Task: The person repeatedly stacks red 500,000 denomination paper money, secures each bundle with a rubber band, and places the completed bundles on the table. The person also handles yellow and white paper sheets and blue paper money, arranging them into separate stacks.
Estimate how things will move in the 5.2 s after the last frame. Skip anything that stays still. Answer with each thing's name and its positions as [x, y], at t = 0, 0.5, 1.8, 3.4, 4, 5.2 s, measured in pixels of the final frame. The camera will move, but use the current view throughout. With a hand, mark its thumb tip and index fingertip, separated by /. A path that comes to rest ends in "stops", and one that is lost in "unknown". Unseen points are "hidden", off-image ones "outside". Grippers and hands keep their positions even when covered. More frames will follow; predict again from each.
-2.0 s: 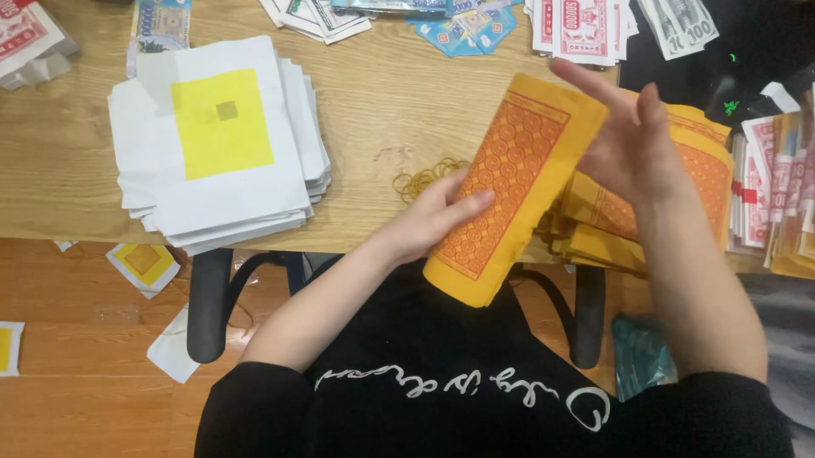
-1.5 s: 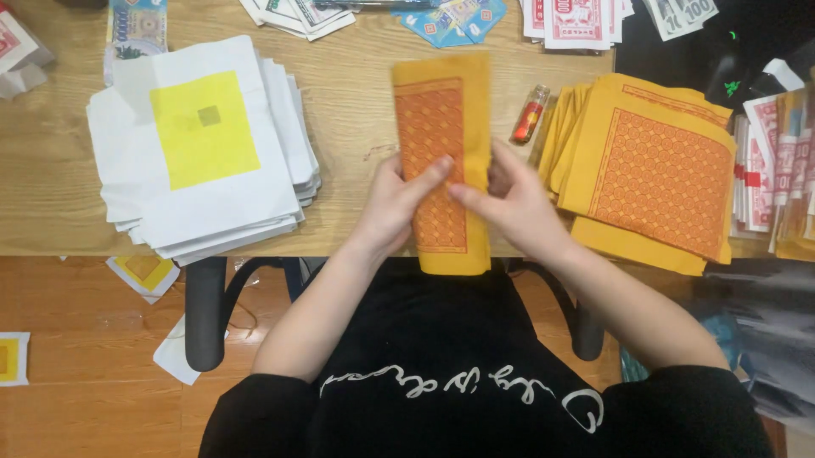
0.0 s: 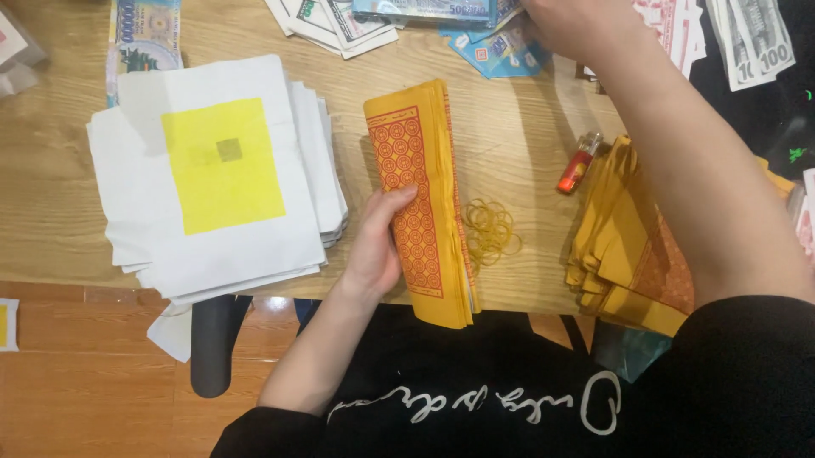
folded orange patterned paper: [422, 204] [429, 205] [447, 218] [410, 208] [433, 194] [471, 208]
blue banknote: hidden hidden [446, 226] [415, 214] [437, 211] [472, 215]
stack of blue banknotes: [424, 10] [424, 10] outside outside stops
hundred-dollar style note: hidden hidden hidden outside [497, 192] [523, 153]
left hand: [415, 183]/[417, 177] [424, 187]/[436, 169] [431, 212]/[443, 187] [397, 196]/[407, 188] [424, 205]/[416, 166] [456, 204]/[449, 160]

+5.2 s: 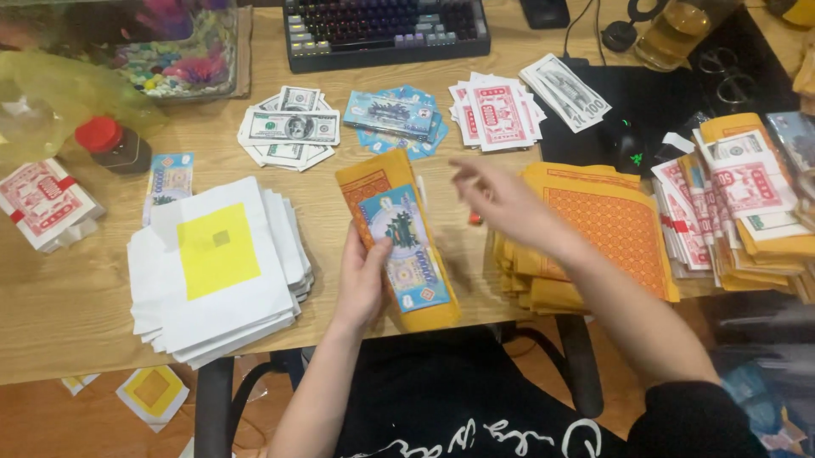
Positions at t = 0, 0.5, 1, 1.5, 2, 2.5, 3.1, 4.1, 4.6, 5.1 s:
folded orange patterned paper: [399, 240] [390, 251] [400, 235] [411, 244] [401, 237] [432, 254] [338, 249] [390, 257] [409, 284] [408, 264]
blue banknote: [404, 248] [392, 257] [402, 234] [414, 247] [413, 246] [430, 270] [349, 262] [396, 266] [410, 296] [415, 274]
hundred-dollar style note: [422, 193] [406, 208] [420, 192] [441, 191] hidden hidden hidden [412, 209] [445, 250] hidden
red 500,000 note: [499, 113] [501, 113] [461, 141] [443, 242] [425, 248] [435, 272] [355, 260] [400, 267] [415, 298] [417, 278]
left hand: [386, 239]/[374, 211] [376, 247]/[365, 220] [383, 222]/[379, 200] [390, 229]/[384, 192] [403, 239]/[382, 205] [423, 266]/[411, 228] [324, 248]/[321, 223] [378, 242]/[391, 233] [404, 270]/[412, 256] [403, 260]/[397, 225]
right hand: [456, 183]/[448, 162] [472, 136]/[498, 104] [492, 166]/[457, 121] [461, 272]/[417, 263] [423, 293]/[435, 218] [441, 258]/[440, 229] [400, 257]/[403, 234] [419, 236]/[417, 229] [454, 265]/[456, 302] [417, 234]/[410, 206]

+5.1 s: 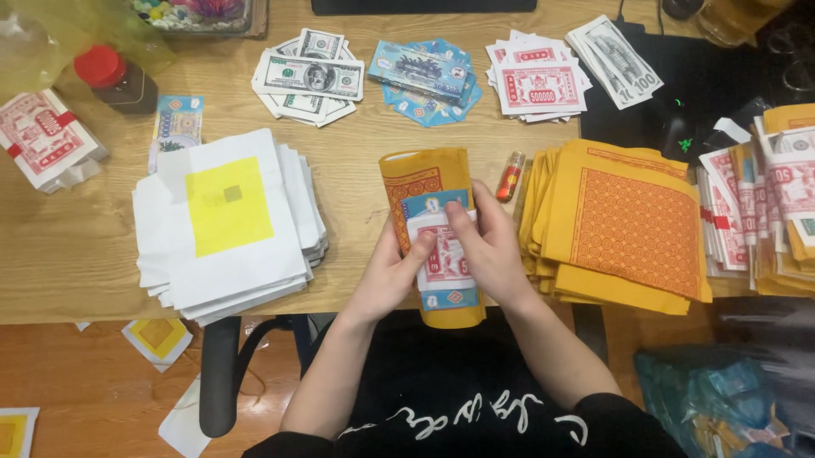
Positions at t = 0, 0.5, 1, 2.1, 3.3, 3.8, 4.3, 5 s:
folded orange patterned paper: [434, 238] [404, 222] [412, 217] [492, 197] outside outside outside outside
blue banknote: [442, 249] [414, 236] [422, 234] [465, 222] outside outside outside outside
red 500,000 note: [443, 253] [419, 239] [425, 237] [474, 217] outside outside outside outside
rubber band: [466, 234] [468, 234] [470, 216] hidden outside hidden hidden outside
left hand: [429, 233]/[424, 195] [400, 220]/[388, 184] [411, 226]/[397, 196] [356, 203]/[373, 208] outside [27, 244]/outside [163, 231]/[146, 216] [176, 227]/[150, 209]
right hand: [449, 207]/[444, 175] [499, 197]/[496, 152] [446, 231]/[460, 178] [482, 202]/[504, 184] [527, 216]/[511, 213] [510, 233]/[495, 230] [695, 209]/[689, 203] [628, 273]/[612, 232]

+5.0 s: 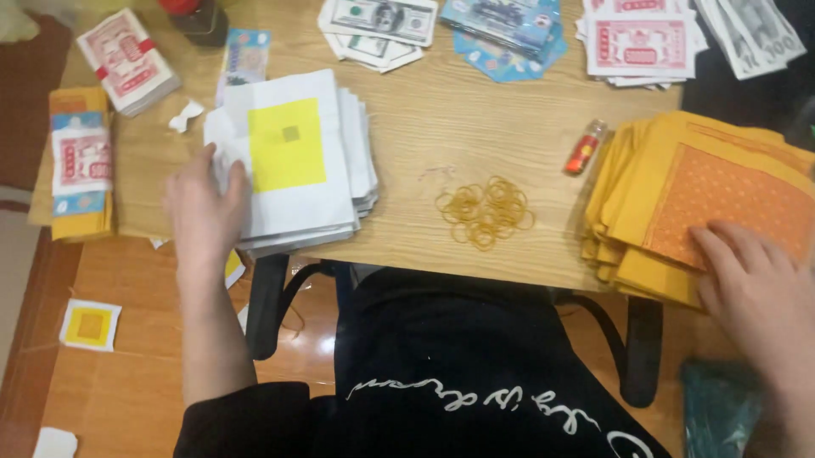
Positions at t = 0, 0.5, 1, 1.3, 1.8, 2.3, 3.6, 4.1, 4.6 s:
white paper with yellow square: [287, 148] [287, 148] [282, 134] [373, 164] [508, 197] [505, 203] [560, 221] [533, 316] [514, 231]
orange patterned paper sheets: [726, 206] [724, 183] [722, 163] [594, 168] [616, 224] [530, 208] [572, 159] [580, 269] [499, 221]
left hand: [237, 165]/[216, 145] [267, 178]/[211, 138] [263, 164]/[248, 147] [352, 189]/[328, 107] [483, 174]/[473, 164] [484, 182]/[465, 167] [474, 219]/[483, 205] [488, 215]/[539, 220] [482, 210]/[496, 201]

